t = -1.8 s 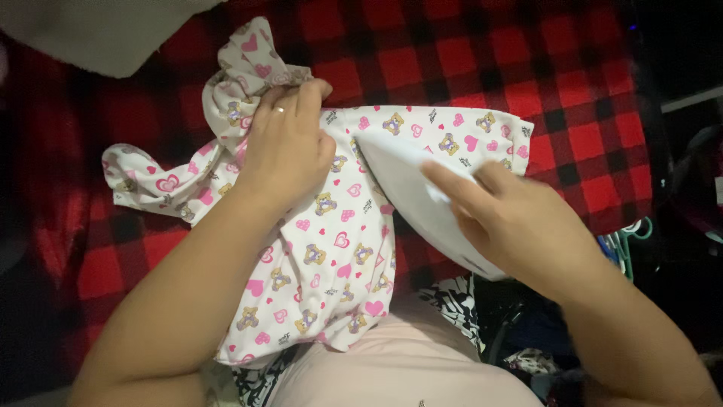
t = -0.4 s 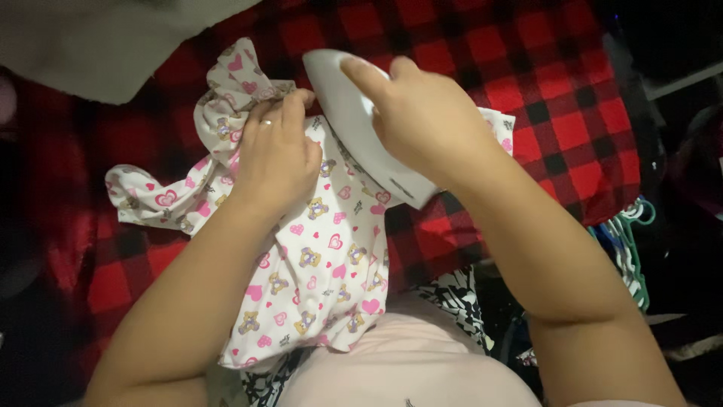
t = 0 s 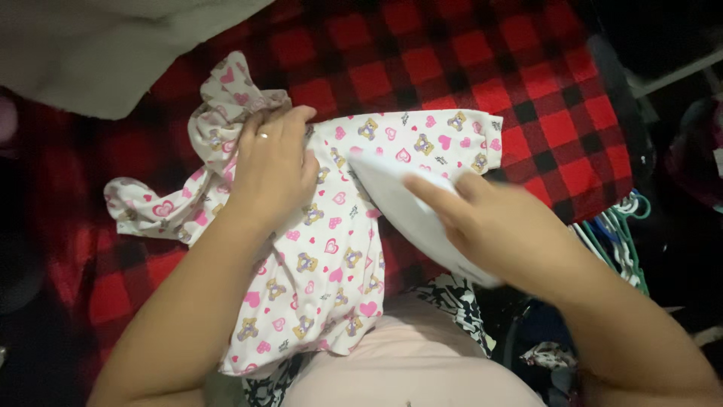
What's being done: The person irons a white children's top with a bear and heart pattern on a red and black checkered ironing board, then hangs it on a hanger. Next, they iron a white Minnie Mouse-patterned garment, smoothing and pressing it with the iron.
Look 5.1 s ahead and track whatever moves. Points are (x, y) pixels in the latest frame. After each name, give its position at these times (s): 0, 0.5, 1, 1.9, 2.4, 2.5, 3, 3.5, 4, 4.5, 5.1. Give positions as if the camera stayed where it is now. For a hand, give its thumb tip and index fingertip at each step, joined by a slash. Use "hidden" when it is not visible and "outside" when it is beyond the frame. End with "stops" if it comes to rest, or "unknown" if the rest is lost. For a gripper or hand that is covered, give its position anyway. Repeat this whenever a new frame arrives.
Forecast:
white clothes iron: (420, 215) (437, 194) (431, 195) (434, 233) (455, 165) (454, 156) (540, 258) (513, 174) (532, 187) (527, 236) (493, 159)
white children's top with bears and hearts: (307, 226) (312, 235) (311, 231) (312, 238) (326, 240) (328, 237) (328, 236) (318, 231) (316, 233) (324, 235) (320, 227)
left hand: (308, 152)/(309, 112) (379, 203)/(346, 130) (312, 162)/(288, 102) (338, 174)/(322, 114) (395, 212)/(387, 150) (396, 212)/(386, 148) (395, 216)/(386, 153) (419, 212)/(409, 148) (421, 216)/(409, 150) (393, 177)/(381, 121) (347, 144)/(352, 107)
right hand: (452, 225)/(408, 176) (466, 197)/(440, 149) (453, 190)/(420, 148) (469, 250)/(428, 201) (481, 152)/(456, 101) (475, 145)/(455, 89) (563, 270)/(545, 209) (541, 169)/(525, 118) (560, 187)/(555, 134) (552, 238)/(539, 181) (518, 147)/(508, 93)

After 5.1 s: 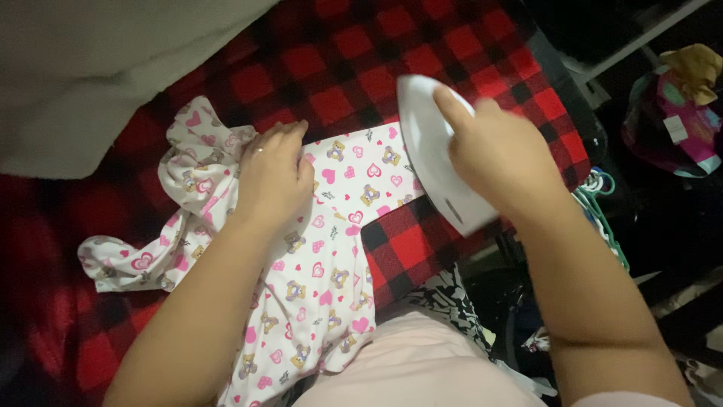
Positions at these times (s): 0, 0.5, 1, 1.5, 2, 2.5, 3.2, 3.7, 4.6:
white clothes iron: (441, 153) (455, 210) (380, 156) (384, 214) (361, 183) (441, 219) (530, 138) (526, 28) (526, 28)
white children's top with bears and hearts: (288, 243) (287, 239) (281, 243) (279, 250) (284, 248) (291, 246) (292, 239) (274, 249) (287, 244)
left hand: (303, 159)/(302, 122) (273, 128)/(286, 113) (259, 125)/(271, 109) (251, 123)/(258, 105) (250, 122)/(258, 104) (331, 164)/(337, 137) (353, 195)/(342, 145) (284, 318)/(274, 264) (271, 360)/(245, 318)
right hand: (462, 138)/(443, 89) (481, 213)/(448, 168) (392, 155)/(349, 108) (413, 221)/(360, 184) (373, 182)/(325, 140) (477, 233)/(432, 183) (561, 128)/(536, 87) (484, 88)/(483, 60) (410, 233)/(405, 194)

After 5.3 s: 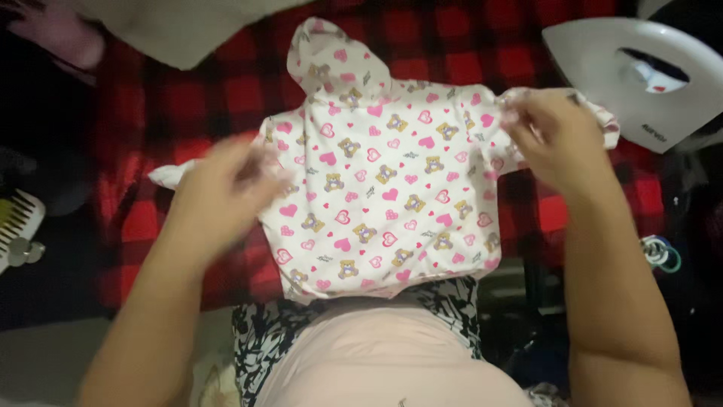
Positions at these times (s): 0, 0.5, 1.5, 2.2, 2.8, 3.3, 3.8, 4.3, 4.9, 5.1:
white clothes iron: (635, 79) (635, 79) (635, 79) (635, 79) (635, 79) (635, 79) (628, 62) (457, 149) (471, 184) (420, 145)
white children's top with bears and hearts: (378, 187) (386, 174) (389, 170) (389, 164) (381, 173) (389, 176) stops
left hand: (286, 184)/(267, 158) (340, 12)/(336, 25) outside (372, 31)/(356, 12) (294, 105)/(278, 99) (330, 150)/(323, 118) (361, 181)/(349, 128) (366, 181)/(343, 124) (364, 183)/(337, 118) (365, 183)/(329, 111)
right hand: (509, 126)/(513, 115) (433, 86)/(450, 76) (454, 80)/(460, 61) (464, 66)/(460, 56) (492, 63)/(511, 81) (466, 110)/(474, 93) (648, 47)/(673, 7) (474, 131)/(456, 83) (469, 169)/(448, 127) (428, 127)/(414, 88)

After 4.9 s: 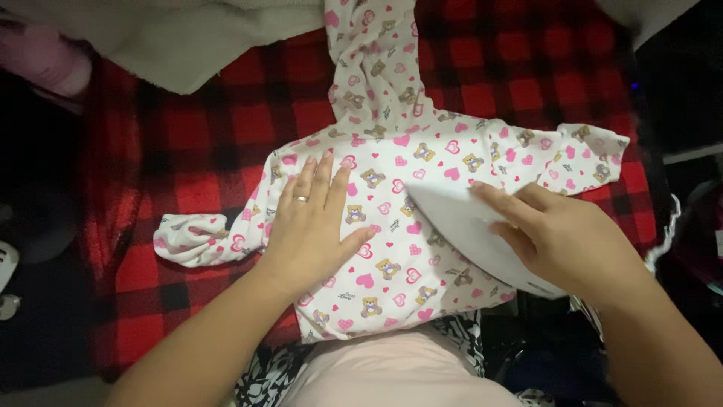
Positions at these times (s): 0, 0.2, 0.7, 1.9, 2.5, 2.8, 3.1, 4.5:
white clothes iron: (483, 235) (430, 193) (462, 202) (416, 129) (517, 219) (537, 141) (591, 74) (606, 95)
white children's top with bears and hearts: (390, 220) (390, 220) (390, 220) (390, 220) (390, 220) (390, 220) (390, 220) (519, 344)
left hand: (371, 234)/(341, 165) (371, 233)/(333, 158) (328, 192)/(307, 136) (355, 215)/(332, 155) (354, 219)/(333, 161) (347, 207)/(327, 155) (345, 204)/(313, 150) (391, 122)/(409, 116)
right hand: (486, 230)/(466, 185) (442, 183)/(429, 143) (464, 190)/(444, 147) (413, 96)/(409, 56) (527, 205)/(515, 163) (538, 111)/(532, 70) (544, 84)/(534, 45) outside

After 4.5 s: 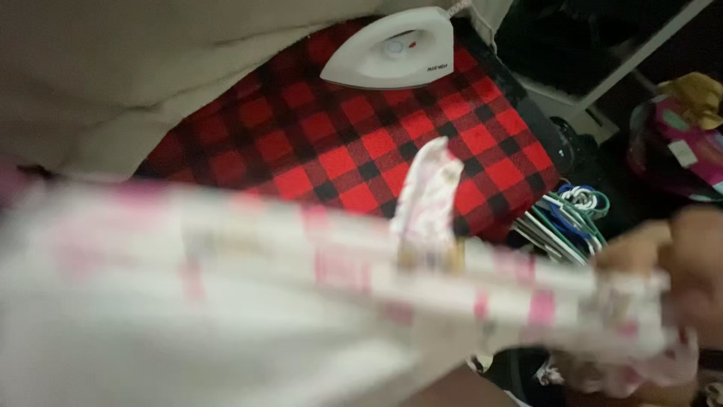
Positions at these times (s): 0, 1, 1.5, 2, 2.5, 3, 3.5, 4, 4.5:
white children's top with bears and hearts: (328, 288) (374, 155) (374, 155) (374, 155) (353, 168) (358, 179) (355, 192) (345, 187) (314, 201)
green plastic hanger: hidden (567, 171) (557, 183) (629, 102) (494, 61) (465, 76) (388, 101) (392, 135) (376, 135)
left hand: (208, 127)/(238, 113) (499, 237)/(516, 195) (488, 243)/(503, 205) (488, 252)/(491, 238) (317, 168)/(332, 140) (316, 168)/(320, 155) (371, 144)/(369, 112) (307, 188)/(307, 172) (277, 193)/(270, 167)
right hand: outside (499, 188)/(502, 181) (508, 181)/(511, 175) (610, 138)/(615, 129) (450, 121)/(439, 118) (432, 140)/(421, 142) (378, 197)/(369, 190) (378, 220)/(373, 213) (380, 214)/(372, 206)

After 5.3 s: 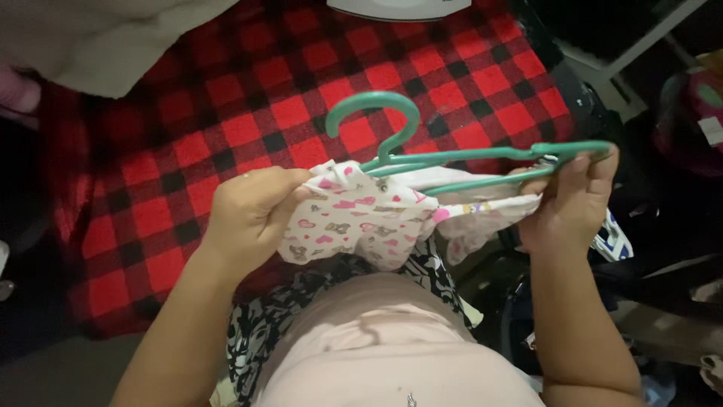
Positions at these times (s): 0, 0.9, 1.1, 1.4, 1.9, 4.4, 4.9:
white children's top with bears and hearts: (378, 215) (412, 208) (421, 207) (447, 208) (495, 221) hidden hidden
green plastic hanger: (407, 167) (403, 174) (414, 170) (477, 183) (585, 217) hidden hidden
left hand: (304, 190)/(310, 175) (355, 188)/(358, 168) (369, 185)/(373, 166) (417, 193)/(434, 172) (421, 175)/(433, 161) (561, 325)/(582, 287) (565, 328)/(583, 290)
right hand: (577, 154)/(573, 151) (548, 213)/(570, 189) (554, 194)/(564, 176) (519, 212)/(520, 202) (679, 294)/(694, 276) unknown

